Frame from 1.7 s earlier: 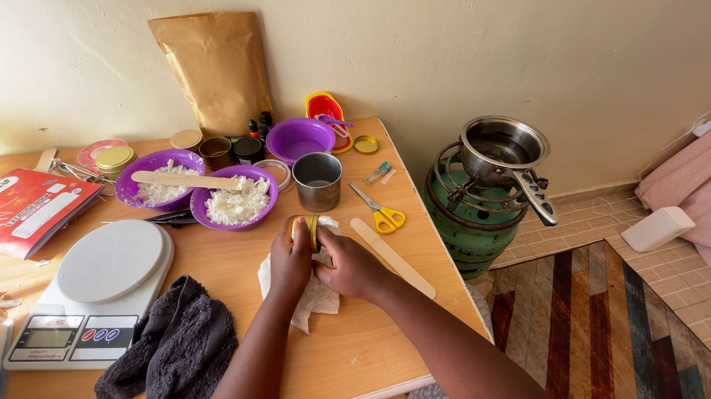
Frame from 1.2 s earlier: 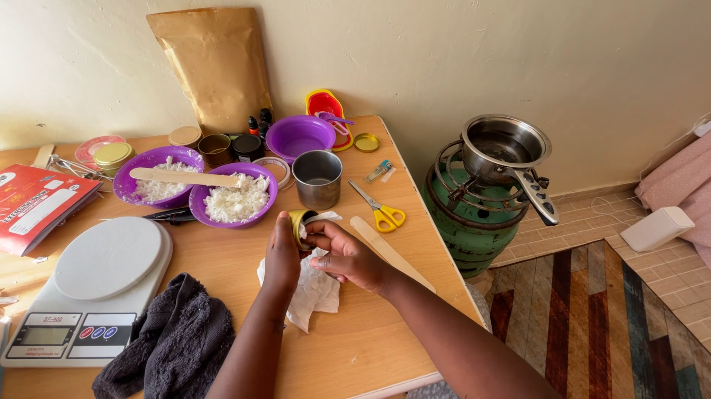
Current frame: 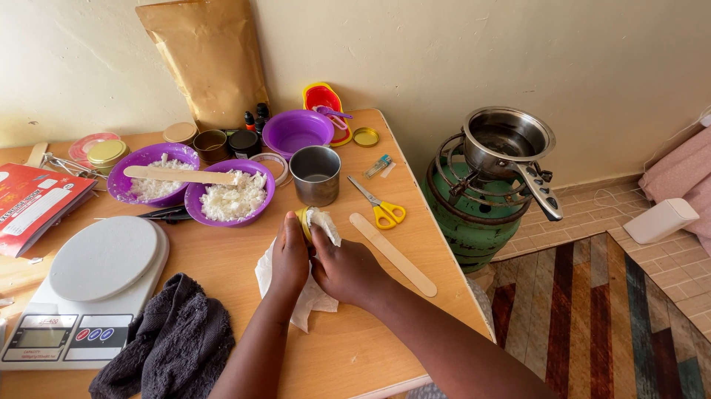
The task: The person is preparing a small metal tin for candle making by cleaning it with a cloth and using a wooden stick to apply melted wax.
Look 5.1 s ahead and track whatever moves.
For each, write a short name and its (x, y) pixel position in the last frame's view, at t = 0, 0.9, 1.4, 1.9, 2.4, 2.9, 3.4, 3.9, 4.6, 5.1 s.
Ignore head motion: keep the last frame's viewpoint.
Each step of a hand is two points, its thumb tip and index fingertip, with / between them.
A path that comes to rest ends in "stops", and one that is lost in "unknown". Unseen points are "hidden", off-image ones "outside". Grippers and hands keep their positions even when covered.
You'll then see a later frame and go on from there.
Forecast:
wadded white tissue: (324, 225) (324, 247) (318, 254) (322, 227) (322, 224) (326, 223) (311, 247) (316, 247) (326, 222) (330, 244)
left hand: (291, 215)/(308, 227) (291, 217)/(308, 229) (283, 213)/(320, 227) (290, 213)/(313, 240) (290, 212)/(310, 230) (297, 218)/(313, 228) (284, 213)/(308, 227) (287, 212)/(323, 241) (292, 215)/(306, 216) (306, 219)/(317, 222)
right hand: (315, 260)/(308, 234) (316, 260)/(308, 234) (318, 269)/(297, 227) (312, 278)/(298, 224) (308, 263)/(300, 221) (314, 263)/(318, 253) (312, 265)/(299, 231) (314, 278)/(298, 218) (313, 260)/(307, 224) (322, 260)/(308, 241)

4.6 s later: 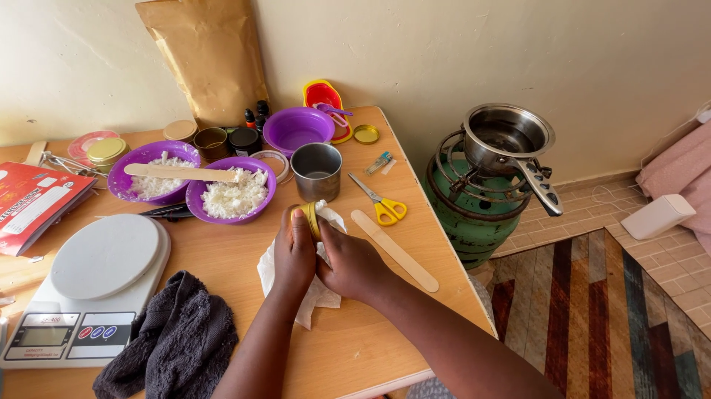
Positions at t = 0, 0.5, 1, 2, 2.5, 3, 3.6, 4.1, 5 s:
wadded white tissue: (330, 217) (334, 239) (316, 238) (336, 217) (332, 229) (350, 195) (342, 203) (333, 210) hidden
left hand: (295, 211)/(309, 212) (310, 214)/(320, 218) (283, 208)/(321, 220) (302, 213)/(315, 219) (291, 206)/(315, 218) (275, 205)/(310, 212) (275, 202)/(311, 207) (286, 204)/(310, 213) (302, 208)/(318, 227)
right hand: (317, 256)/(310, 220) (325, 255)/(312, 237) (327, 262)/(302, 222) (318, 252)/(318, 245) (324, 240)/(320, 219) (363, 197)/(361, 177) (358, 197)/(357, 179) (348, 211)/(349, 190) (324, 236)/(307, 237)

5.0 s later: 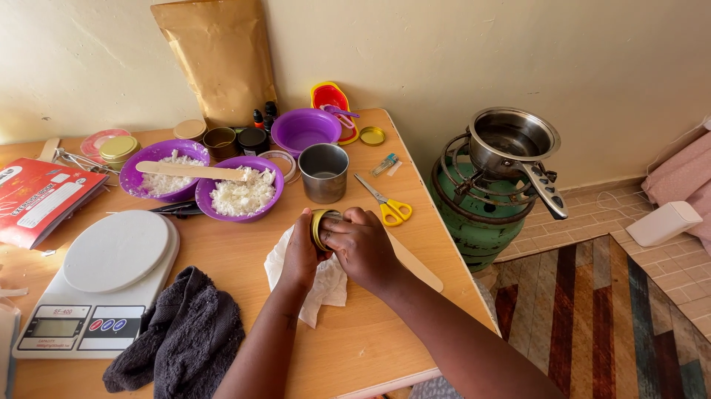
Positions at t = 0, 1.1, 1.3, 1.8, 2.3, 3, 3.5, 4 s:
small gold metal tin: (323, 228) (314, 223) (315, 226) (297, 223) (317, 223) (289, 220) (302, 226) (301, 232)
wadded white tissue: hidden (322, 212) (322, 218) (322, 235) (342, 216) (344, 213) (371, 210) (367, 255)
left hand: (309, 209)/(324, 227) (299, 209)/(314, 226) (306, 215)/(315, 212) (284, 231)/(292, 196) (300, 218)/(320, 203) (260, 205)/(290, 216) (277, 206)/(299, 218) (281, 212)/(290, 240)
right hand: (331, 236)/(314, 236) (341, 247)/(309, 225) (337, 254)/(323, 250) (337, 249)/(309, 225) (324, 220)/(341, 229) (351, 211)/(349, 195) (377, 211)/(367, 193) (368, 276)/(359, 252)

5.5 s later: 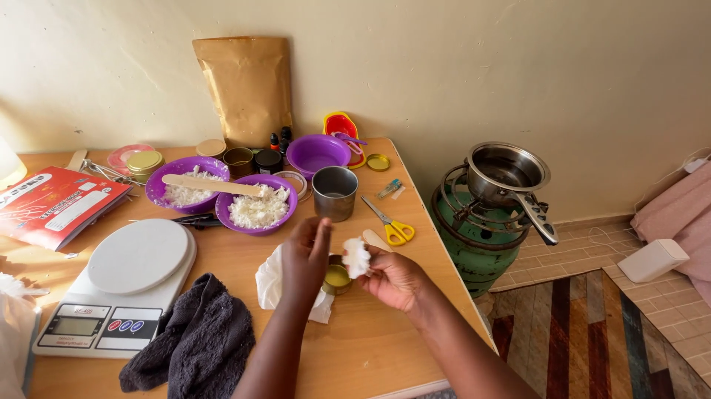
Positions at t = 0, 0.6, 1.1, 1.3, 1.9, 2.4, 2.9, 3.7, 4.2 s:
small gold metal tin: (338, 276) (338, 276) (338, 276) (338, 276) (330, 272) (330, 270) (352, 259) (481, 184) (516, 172)
wadded white tissue: (357, 257) hidden hidden hidden (63, 265) stops
left hand: (327, 223)/(332, 226) (225, 225)/(242, 217) outside/(29, 233) (57, 255)/(18, 247) (99, 159)/(113, 169) (291, 195)/(299, 199) (330, 226)/(349, 236) (342, 235)/(359, 237) (343, 239)/(359, 241)
right hand: (360, 265)/(351, 244) (273, 266)/(251, 247) (251, 301)/(245, 276) (266, 297)/(251, 277) (298, 278)/(318, 240) (316, 283)/(329, 239) (332, 273)/(359, 221) (472, 197)/(494, 165) (524, 179)/(521, 157)

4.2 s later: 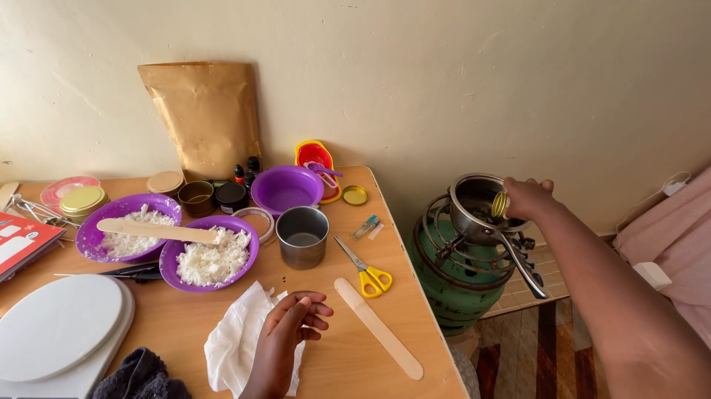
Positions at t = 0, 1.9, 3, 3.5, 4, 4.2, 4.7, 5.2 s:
small gold metal tin: (501, 205) (481, 217) stops
white tissue sheet: (241, 338) (241, 338) (292, 297) (320, 293) (336, 305) (336, 292) (296, 298) (367, 240)
left hand: (305, 301)/(324, 301) (260, 283)/(275, 281) (297, 294)/(289, 266) (311, 292)/(313, 281) (306, 293)/(299, 279) (330, 302)/(323, 278) (290, 291)/(286, 287) (263, 281)/(287, 289)

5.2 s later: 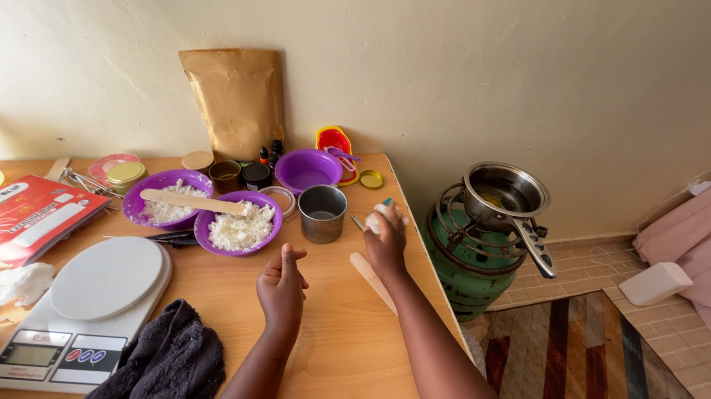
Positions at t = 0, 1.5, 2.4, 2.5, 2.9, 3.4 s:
left hand: (287, 248)/(308, 258) (291, 262)/(312, 273) (292, 259)/(306, 282) (291, 258)/(305, 280) (294, 284)/(299, 292) (231, 360)/(213, 327)
right hand: (368, 229)/(374, 212) (318, 257)/(318, 282) (311, 261)/(326, 282) (310, 261)/(324, 283) (313, 261)/(320, 285) (309, 264)/(314, 288)

